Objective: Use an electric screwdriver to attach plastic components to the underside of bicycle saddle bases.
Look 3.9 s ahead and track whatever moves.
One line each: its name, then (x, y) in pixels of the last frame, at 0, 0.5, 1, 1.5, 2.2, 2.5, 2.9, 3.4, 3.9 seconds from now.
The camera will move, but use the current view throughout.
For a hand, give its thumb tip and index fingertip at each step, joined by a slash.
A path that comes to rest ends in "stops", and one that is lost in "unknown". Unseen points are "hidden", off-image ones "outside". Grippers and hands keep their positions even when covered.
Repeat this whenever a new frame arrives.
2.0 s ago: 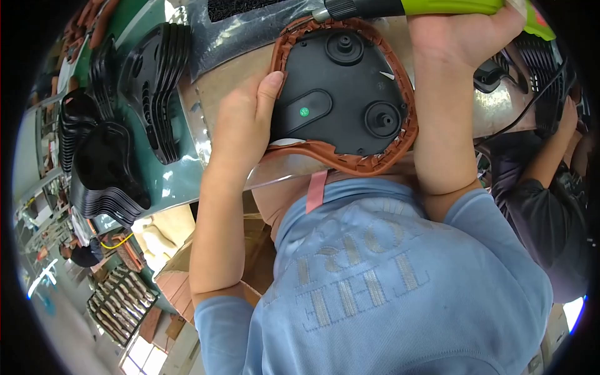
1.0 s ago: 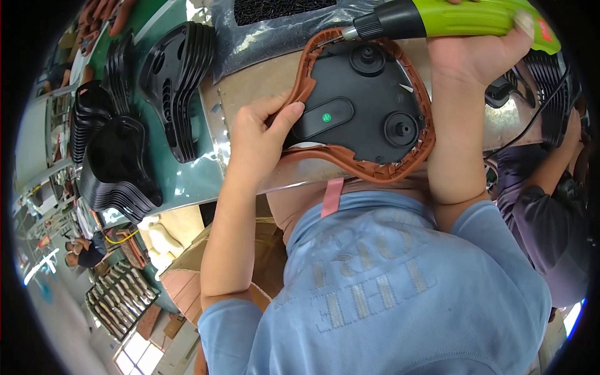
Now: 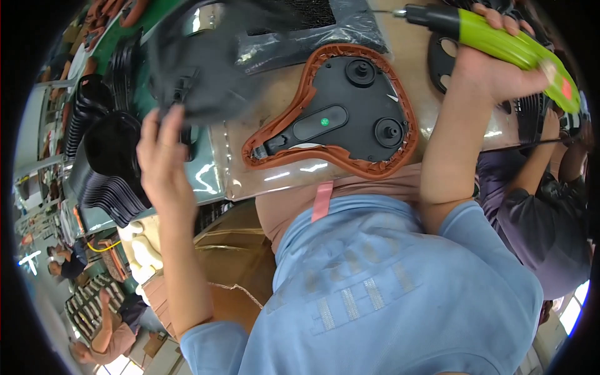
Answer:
green electric screwdriver: (492, 41) (529, 57) (503, 17) outside (157, 60) (144, 75) (124, 127) (127, 172) (128, 120)
brown bicycle saddle: (345, 114) (345, 114) (345, 114) (341, 121) (328, 143) (322, 140) (325, 144) stops
black plastic saddle cover plate: (202, 66) (347, 114) (351, 112) (351, 113) (336, 126) (332, 125) (337, 129) (339, 137) (324, 132)
small black screw: (377, 11) (386, 9) (315, 25) (285, 47) hidden hidden hidden hidden hidden
left hand: (180, 143)/(182, 112) (288, 167)/(310, 143) (301, 166)/(320, 135) (299, 160)/(317, 131) (262, 149)/(259, 125) (257, 148)/(269, 131) (258, 142)/(267, 134) (257, 140)/(270, 136) (254, 137)/(267, 135)

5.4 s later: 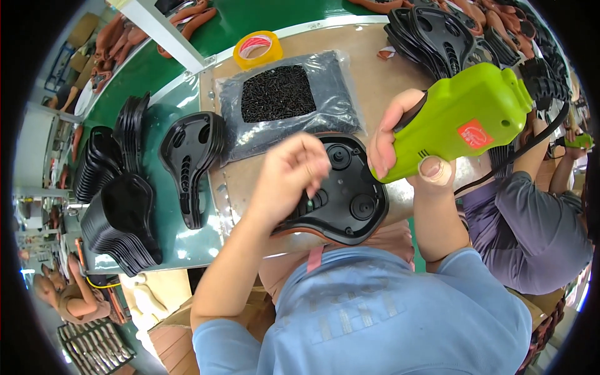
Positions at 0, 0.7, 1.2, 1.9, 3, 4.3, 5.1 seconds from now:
green electric screwdriver: (452, 120) (449, 123) (459, 137) (434, 108) (444, 116) (446, 159) (438, 135)
small black screw: hidden (324, 197) (330, 187) hidden (339, 190) (328, 186) (339, 193)
left hand: (327, 160)/(322, 159) (325, 199)/(322, 192) (327, 188)/(323, 182) (339, 200)/(342, 183) (339, 197)/(337, 188) (334, 193)/(328, 188) (336, 200)/(327, 198)
right hand: (425, 174)/(386, 117) (499, 117)/(448, 79) (509, 158)/(454, 96) (451, 182)/(376, 94) (507, 124)/(437, 74) (517, 201)/(473, 128) (508, 159)/(425, 99)

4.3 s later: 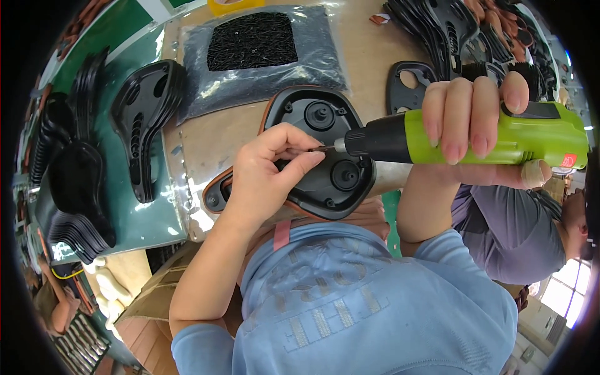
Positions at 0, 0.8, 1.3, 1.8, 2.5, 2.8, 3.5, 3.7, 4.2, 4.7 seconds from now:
green electric screwdriver: (478, 136) (481, 107) (486, 107) (475, 82) (469, 96) (472, 124) (489, 77) (482, 74) (438, 27) (482, 81)
small black screw: (311, 150) (323, 160) hidden hidden (324, 156) (321, 156) hidden hidden hidden hidden
left hand: (317, 159)/(311, 152) (319, 168)/(310, 164) (325, 160)/(317, 157) (325, 161)/(318, 155) (329, 162)/(314, 155) (327, 163)/(311, 154) (332, 157)/(341, 132) (333, 156)/(341, 133) (331, 157)/(339, 135) (324, 149)/(334, 135)
right hand: (540, 197)/(523, 111) (542, 153)/(484, 62) (535, 155)/(483, 58) (496, 131)/(418, 20) (539, 135)/(480, 48) (535, 180)/(496, 91) (505, 148)/(431, 31) (481, 132)/(388, 27) (423, 106)/(353, 47) (490, 97)/(428, 41)

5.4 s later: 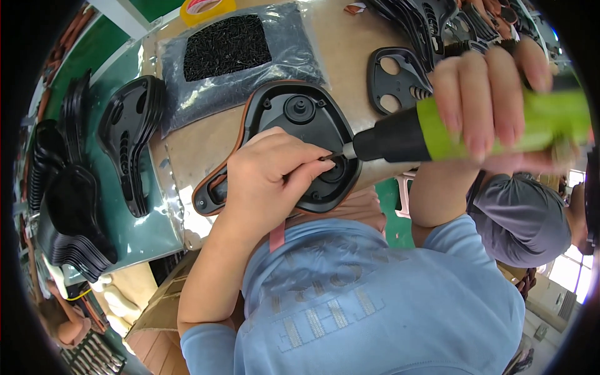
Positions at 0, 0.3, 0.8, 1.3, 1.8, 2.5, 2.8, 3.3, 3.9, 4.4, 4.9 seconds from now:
green electric screwdriver: (492, 122) (493, 118) (513, 161) (481, 161) (500, 152) (475, 116) (458, 109) (440, 62) (380, 1) outside outside
small black screw: (326, 157) (336, 160) (365, 168) hidden hidden hidden hidden hidden hidden hidden hidden
small black screw: hidden hidden hidden hidden (320, 154) (313, 151) (306, 149) hidden hidden hidden hidden
left hand: (324, 167)/(320, 156) (326, 146)/(321, 131) (233, 45)/(227, 48) (317, 144)/(309, 142) (319, 158)/(308, 152) (311, 155)/(297, 149) (306, 155)/(291, 149) (298, 137)/(282, 120) (232, 52)/(227, 60) (312, 181)/(298, 177) (280, 141)/(274, 143)
right hand: (563, 193)/(548, 90) (560, 178)/(509, 65) (516, 253)/(481, 132) (476, 242)/(410, 149) (543, 231)/(499, 121) (559, 176)/(517, 68) (550, 171)/(500, 56) (530, 86)/outside (468, 132)/outside outside/(196, 22) unknown

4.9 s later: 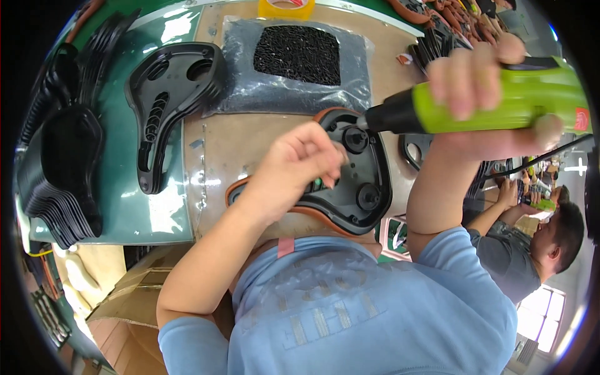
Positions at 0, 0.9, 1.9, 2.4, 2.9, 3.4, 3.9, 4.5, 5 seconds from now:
green electric screwdriver: (487, 101) (497, 200) (454, 312) (485, 199) (493, 170) (491, 168) (473, 167) (485, 143) (470, 123)
brown bicycle saddle: (328, 176) (328, 176) (328, 176) (328, 176) (328, 176) (328, 176) (328, 176) (310, 186) hidden
black plastic saddle cover plate: (334, 174) (334, 174) (334, 174) (334, 174) (334, 174) (334, 174) (334, 174) (310, 186) hidden
small black screw: hidden hidden hidden hidden (358, 169) (360, 178) (362, 160) (392, 97) (395, 103)
left hand: (341, 161)/(333, 160) (353, 176)/(348, 177) (338, 165)/(347, 173) (316, 129)/(347, 136) (354, 167)/(362, 162) (358, 173)/(354, 158) (356, 161)/(353, 147) (278, 144)/(261, 109) unknown
right hand: (556, 151)/(509, 56) (532, 264)/(547, 191) (412, 337)/(382, 301) (530, 245)/(527, 180) (536, 206)/(528, 148) (530, 201)/(521, 146) (515, 194)/(507, 146) (513, 166)/(509, 131) (497, 138)/(480, 104)

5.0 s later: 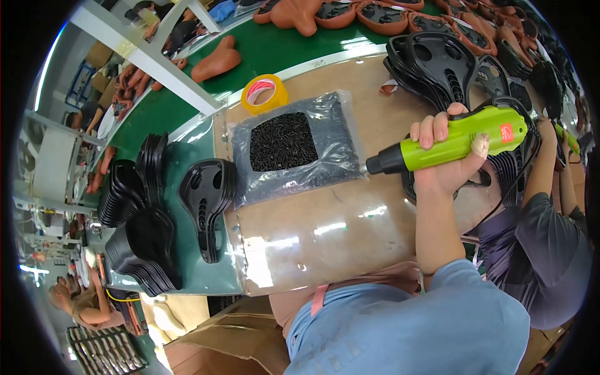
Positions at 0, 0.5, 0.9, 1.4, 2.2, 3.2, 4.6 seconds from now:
green electric screwdriver: (450, 141) (450, 143) (446, 128) (455, 137) (476, 147) (505, 159) (166, 264)
brown bicycle saddle: (296, 13) (296, 13) (303, 6) (287, 14) (321, 242) stops
black plastic saddle cover plate: (202, 199) (202, 199) (202, 199) (202, 199) (202, 199) (325, 238) (309, 254)
small black screw: (348, 166) (343, 175) hidden hidden (354, 144) (372, 143) hidden
left hand: (92, 315)/(84, 307) (119, 184)/(127, 166) (319, 40)/(311, 17) (252, 25)/(254, 21) (210, 230)/(195, 216) (270, 269)/(286, 253) (295, 276)/(290, 249)
right hand: (492, 139)/(455, 110) (487, 146)/(444, 115) (456, 135)/(444, 111) (467, 139)/(460, 116) (518, 158)/(501, 121) (550, 190)/(539, 137) (177, 304)/(177, 259)

